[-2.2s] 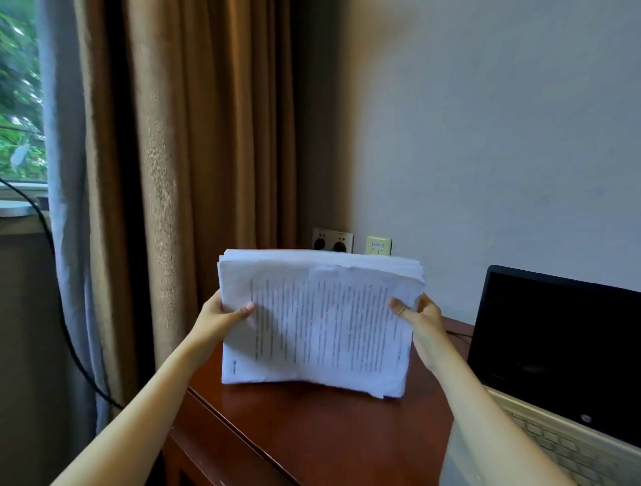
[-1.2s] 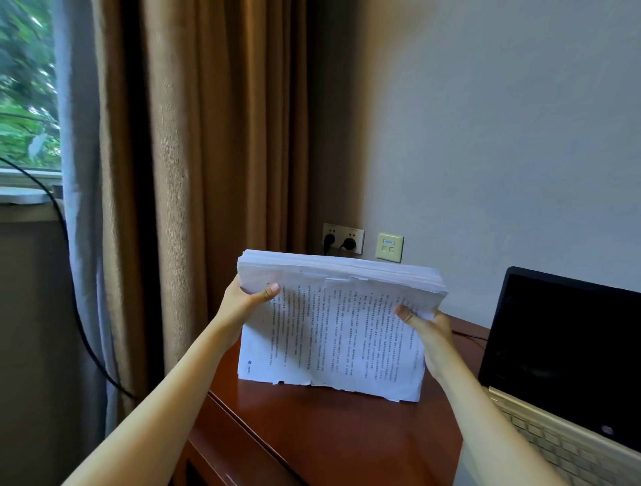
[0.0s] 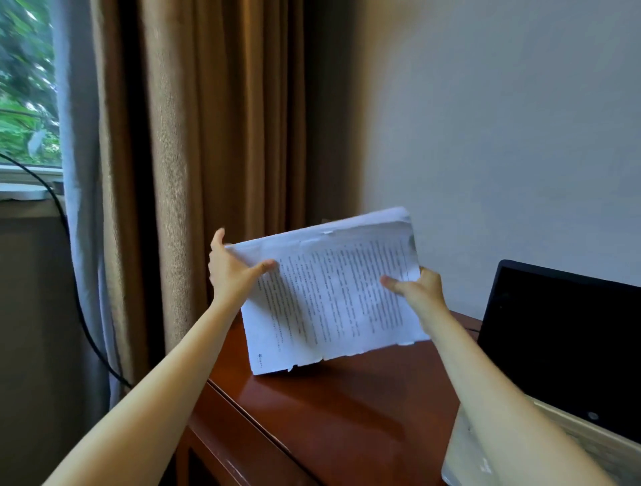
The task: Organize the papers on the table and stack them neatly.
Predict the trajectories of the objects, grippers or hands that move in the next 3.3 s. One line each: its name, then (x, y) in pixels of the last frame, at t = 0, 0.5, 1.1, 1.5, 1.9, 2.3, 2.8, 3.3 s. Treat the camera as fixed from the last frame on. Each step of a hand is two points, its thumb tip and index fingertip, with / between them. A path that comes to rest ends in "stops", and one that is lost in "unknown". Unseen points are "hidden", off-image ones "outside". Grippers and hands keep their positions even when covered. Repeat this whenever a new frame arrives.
stack of printed white papers: (330, 293) (322, 279) (328, 299) (330, 286) (326, 294) (306, 258) (320, 273) (317, 318)
left hand: (275, 259)/(224, 231) (301, 233)/(296, 226) (294, 259)/(291, 253) (306, 241)/(291, 237) (301, 249)/(289, 241) (255, 230)/(252, 234) (249, 271)/(243, 274) (262, 291)/(253, 278)
right hand: (379, 277)/(387, 266) (370, 226)/(389, 187) (365, 277)/(370, 267) (366, 269)/(370, 261) (359, 265)/(365, 259) (371, 291)/(380, 282) (381, 285)/(385, 282) (371, 300)/(378, 291)

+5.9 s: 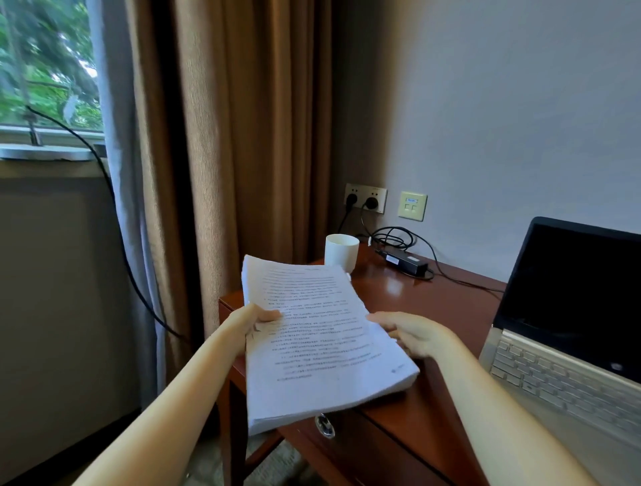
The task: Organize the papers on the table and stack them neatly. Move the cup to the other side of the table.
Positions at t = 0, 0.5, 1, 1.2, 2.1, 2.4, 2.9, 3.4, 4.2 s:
stack of printed white papers: (312, 336) (369, 328) (404, 314) (398, 308) (388, 300) (380, 295) (343, 282) (340, 278) (327, 274)
white ceramic mug: (342, 253) (342, 253) (342, 253) (342, 253) (329, 255) (304, 264) (288, 244) (296, 253) (373, 259)
right hand: (366, 318)/(372, 316) (396, 320)/(393, 314) (432, 321)/(438, 315) (428, 319)/(434, 315) (417, 307)/(422, 303) (408, 302)/(416, 299) (372, 289)/(384, 287) (363, 285)/(375, 283) (397, 253)/(389, 257)

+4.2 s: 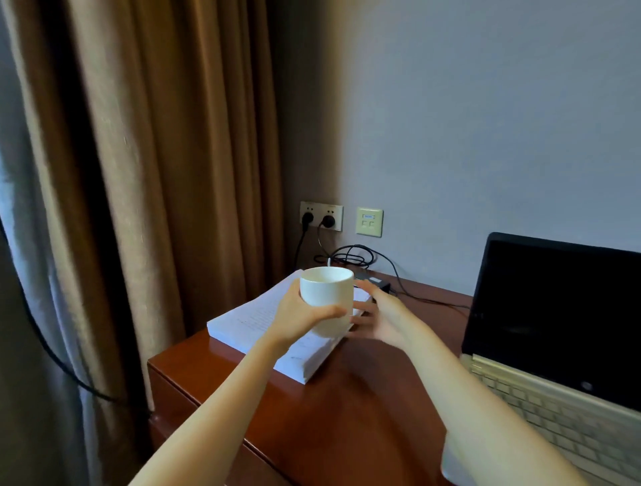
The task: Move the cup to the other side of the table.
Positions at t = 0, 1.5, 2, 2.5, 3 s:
white ceramic mug: (327, 299) outside outside outside outside
left hand: (347, 312)/(327, 280) outside outside outside outside
right hand: (355, 283)/(347, 287) outside outside outside outside

